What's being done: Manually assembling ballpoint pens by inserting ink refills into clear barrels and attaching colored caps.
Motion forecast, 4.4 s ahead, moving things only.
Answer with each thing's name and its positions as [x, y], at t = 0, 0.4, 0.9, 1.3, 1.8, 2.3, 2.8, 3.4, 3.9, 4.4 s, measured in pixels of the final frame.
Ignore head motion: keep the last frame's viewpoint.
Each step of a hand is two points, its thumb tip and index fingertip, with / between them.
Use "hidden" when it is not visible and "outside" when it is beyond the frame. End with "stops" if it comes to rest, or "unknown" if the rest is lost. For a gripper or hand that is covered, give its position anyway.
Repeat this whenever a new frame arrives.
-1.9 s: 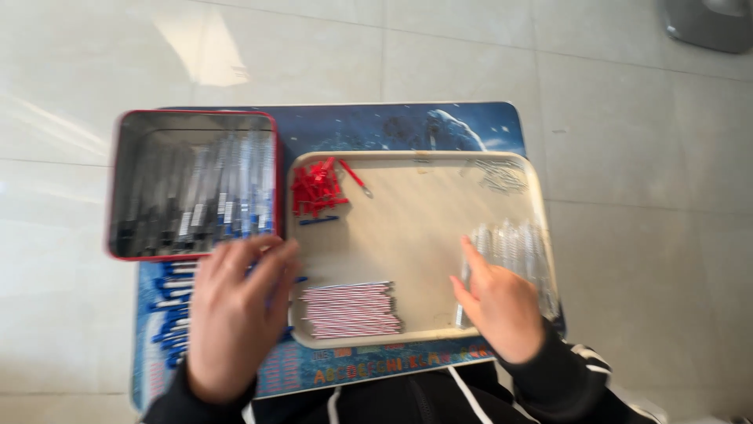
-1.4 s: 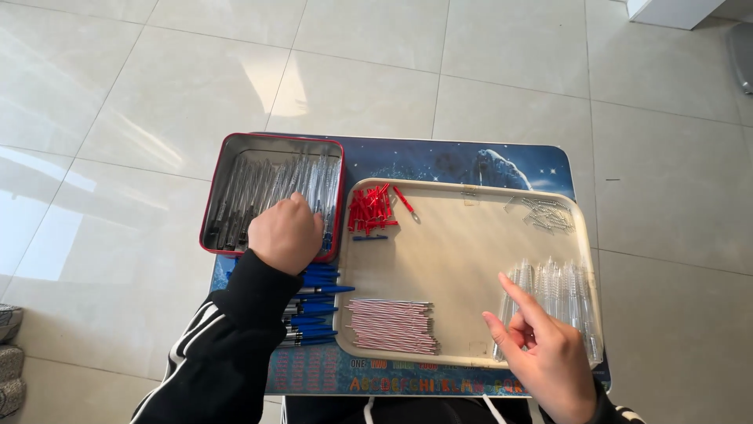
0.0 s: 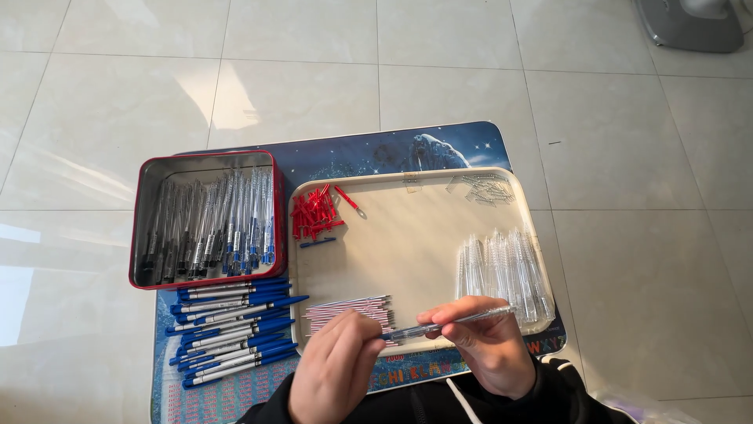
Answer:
clear pen barrel: [453, 322] [468, 294] [465, 283] [437, 298] [475, 264] [425, 193] [411, 175] [420, 274] [441, 276] [441, 276]
blue pen plunger: [397, 336] [368, 325] [327, 251] stops
ink refill: hidden [422, 310] [465, 289] [447, 310] [383, 307] [353, 283] [349, 284] [356, 290] [349, 295] [349, 295]
left hand: [380, 341]/[377, 340] [344, 329]/[347, 337] [299, 263]/[301, 271] [368, 304]/[389, 284] [368, 314]/[379, 316] [337, 293]/[339, 288] [335, 295]/[335, 288] [318, 298]/[345, 285] [315, 307]/[337, 295] [260, 233]/[237, 237]
right hand: [445, 331]/[438, 321] [471, 293]/[462, 295] [473, 289]/[464, 288] [435, 313]/[427, 309] [519, 258]/[490, 267] [425, 209]/[423, 208] [423, 185]/[415, 183] [431, 281]/[430, 257] [446, 284]/[445, 265] [434, 288]/[437, 264]

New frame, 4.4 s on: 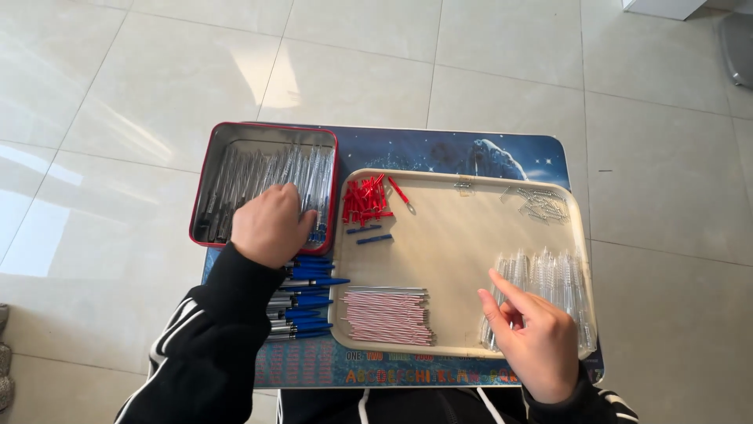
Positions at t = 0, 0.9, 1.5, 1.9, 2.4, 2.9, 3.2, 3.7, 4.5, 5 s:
clear pen barrel: hidden [287, 174] [509, 329] [504, 341] [514, 307] [538, 302] [544, 304] [607, 312] [529, 245] [476, 184]
blue pen plunger: hidden hidden [454, 334] [451, 344] [445, 329] [382, 231] [381, 235] [379, 242] stops
ink refill: hidden hidden hidden hidden [490, 313] [526, 303] [521, 304] [444, 312] [395, 283] [395, 283]
left hand: [315, 212]/[292, 212] [301, 197]/[291, 212] [441, 350]/[441, 331] [443, 353]/[435, 340] [434, 339]/[428, 330] [366, 237]/[358, 244] [408, 271]/[402, 242] [430, 313]/[437, 322] [373, 282]/[383, 279] [390, 291]/[392, 287]
right hand: [485, 297]/[492, 273] [486, 303]/[489, 278] [493, 336]/[481, 323] [484, 350]/[475, 339] [517, 308]/[505, 311] [535, 301]/[520, 303] [514, 303]/[501, 303] [561, 308]/[544, 307] [494, 260]/[492, 254] [459, 203]/[464, 202]

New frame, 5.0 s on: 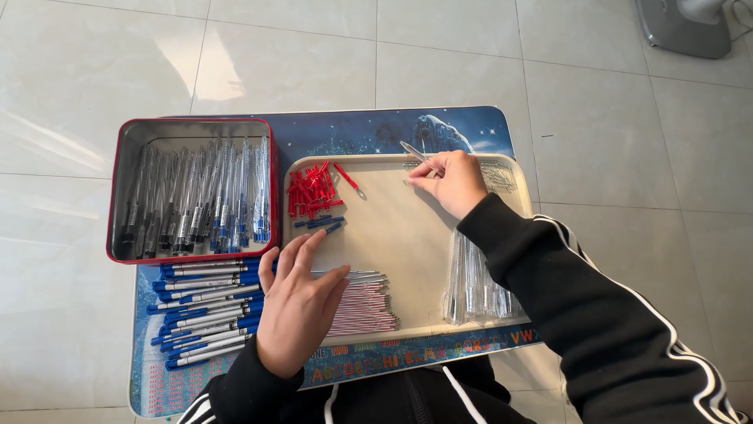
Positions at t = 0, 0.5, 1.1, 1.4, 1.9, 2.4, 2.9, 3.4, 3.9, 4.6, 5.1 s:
clear pen barrel: [424, 160] [464, 203] [444, 270] stops
clear pen barrel: hidden hidden hidden hidden hidden hidden [451, 301] [461, 296] [466, 277] [472, 279] [479, 273]
blue pen plunger: hidden hidden hidden hidden hidden hidden [407, 315] [412, 309] [394, 313] [395, 331] [321, 227]
left hand: [345, 282]/[347, 277] [349, 291]/[350, 276] [356, 296]/[354, 280] [341, 284]/[337, 262] [236, 205]/[211, 212] [231, 206]/[214, 219] [398, 325]/[399, 320] [398, 324]/[391, 312] [369, 323]/[364, 327] [373, 340]/[369, 336] [308, 250]/[306, 257]
right hand: [409, 181]/[413, 179] [470, 221]/[472, 178] [439, 276]/[444, 238] [437, 277]/[447, 239] [440, 273]/[458, 229] [435, 276]/[446, 237] [429, 312]/[416, 309] [441, 308]/[434, 295] [467, 277]/[458, 281] [469, 279]/[460, 280] [473, 276]/[463, 275]

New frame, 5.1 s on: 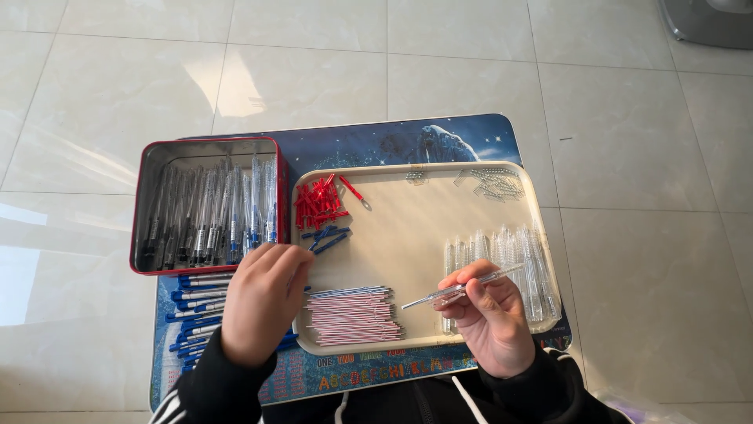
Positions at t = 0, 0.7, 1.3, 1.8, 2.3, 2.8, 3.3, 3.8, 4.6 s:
clear pen barrel: [476, 283] [484, 296] [480, 340] [599, 285] [464, 270] [435, 189] [426, 163] [430, 272] [444, 279]
ink refill: [445, 293] [423, 298] [428, 329] [406, 312] [364, 279] [350, 288] [350, 288] hidden hidden
left hand: [308, 261]/[306, 268] [379, 305]/[399, 289] [399, 331]/[407, 329] [383, 319]/[392, 320] [340, 288]/[342, 285] [311, 296]/[328, 291] [319, 295]/[321, 299] [339, 302]/[339, 298] [258, 215]/[240, 222]
right hand: [471, 286]/[460, 284] [446, 299]/[436, 295] [447, 353]/[439, 328] [589, 279]/[547, 282] [425, 279]/[414, 268] [425, 208]/[426, 207] [428, 165]/[424, 165] [430, 282]/[425, 238] [432, 288]/[436, 251]

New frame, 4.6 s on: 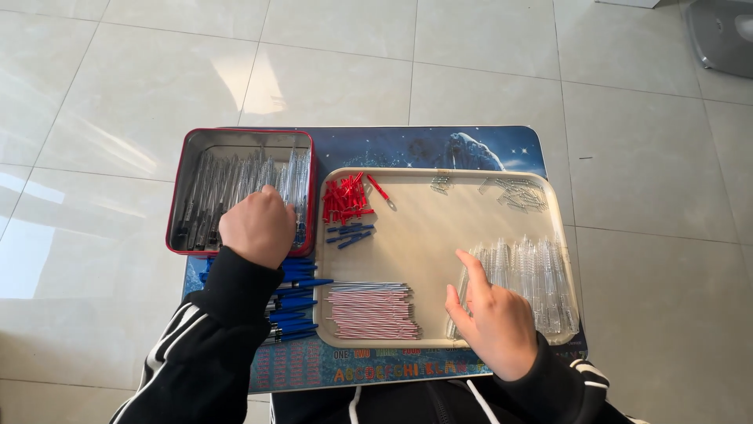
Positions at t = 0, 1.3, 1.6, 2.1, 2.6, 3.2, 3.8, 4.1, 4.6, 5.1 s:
clear pen barrel: hidden [491, 325] [495, 326] [503, 315] [503, 311] [510, 302] [486, 293] [573, 263] [489, 264] [471, 210]
blue pen plunger: hidden [440, 331] [448, 334] [423, 334] [412, 325] [359, 234] [355, 234] hidden hidden hidden
ink refill: hidden hidden hidden [473, 320] [459, 322] [491, 304] [443, 305] [420, 301] [385, 270] [377, 282]
left hand: [289, 206]/[270, 211] [417, 341]/[419, 329] [414, 340]/[428, 331] [396, 340]/[389, 346] [383, 337]/[383, 326] [333, 242]/[331, 253] [412, 297]/[428, 309] [407, 303]/[414, 303] [371, 269]/[369, 275] [358, 282]/[358, 287]
right hand: [454, 291]/[461, 255] [479, 337]/[476, 324] [478, 338]/[472, 329] [488, 325]/[483, 321] [500, 317]/[489, 312] [499, 309]/[490, 302] [458, 303]/[451, 297] [548, 262]/[526, 268] [459, 273]/[452, 270] [448, 225]/[449, 221]

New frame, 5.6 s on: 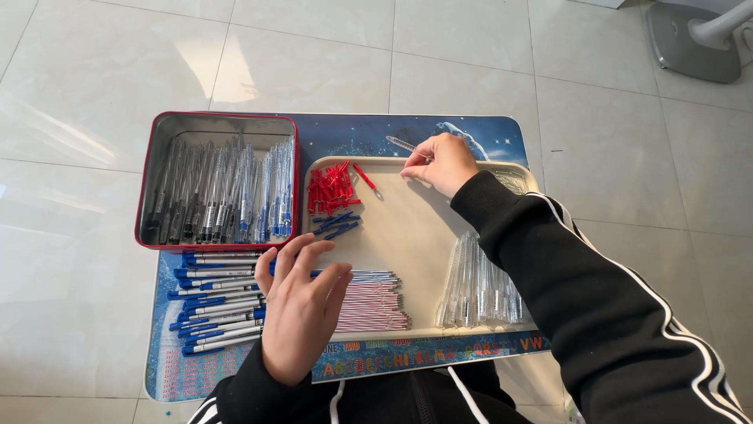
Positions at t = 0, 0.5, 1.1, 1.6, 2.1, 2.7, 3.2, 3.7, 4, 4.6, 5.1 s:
clear pen barrel: [414, 150] [459, 214] [446, 280] stops
clear pen barrel: hidden hidden hidden hidden hidden [491, 319] [490, 320] [508, 303] [506, 299] [514, 292] [514, 295]
blue pen plunger: hidden hidden hidden hidden hidden [441, 322] [443, 325] [445, 322] [398, 302] [346, 229] [360, 236]
ink refill: hidden hidden hidden hidden hidden hidden hidden [483, 307] [463, 307] [469, 293] [456, 298]
left hand: [350, 274]/[347, 279] [359, 287]/[357, 284] [372, 294]/[369, 288] [252, 211]/[239, 216] [251, 204]/[239, 209] [420, 333]/[420, 325] [415, 328]/[409, 325] [419, 335]/[415, 331] [366, 318]/[364, 312] [321, 235]/[321, 243] [414, 304]/[427, 303]
right hand: [404, 174]/[407, 174] [469, 225]/[460, 191] [465, 280]/[472, 278] [461, 287]/[476, 281] [451, 289]/[456, 264] [476, 328]/[473, 315] [472, 328]/[470, 321] [498, 309]/[493, 303] [501, 306]/[495, 298] [504, 296]/[496, 288] [482, 304]/[476, 294]

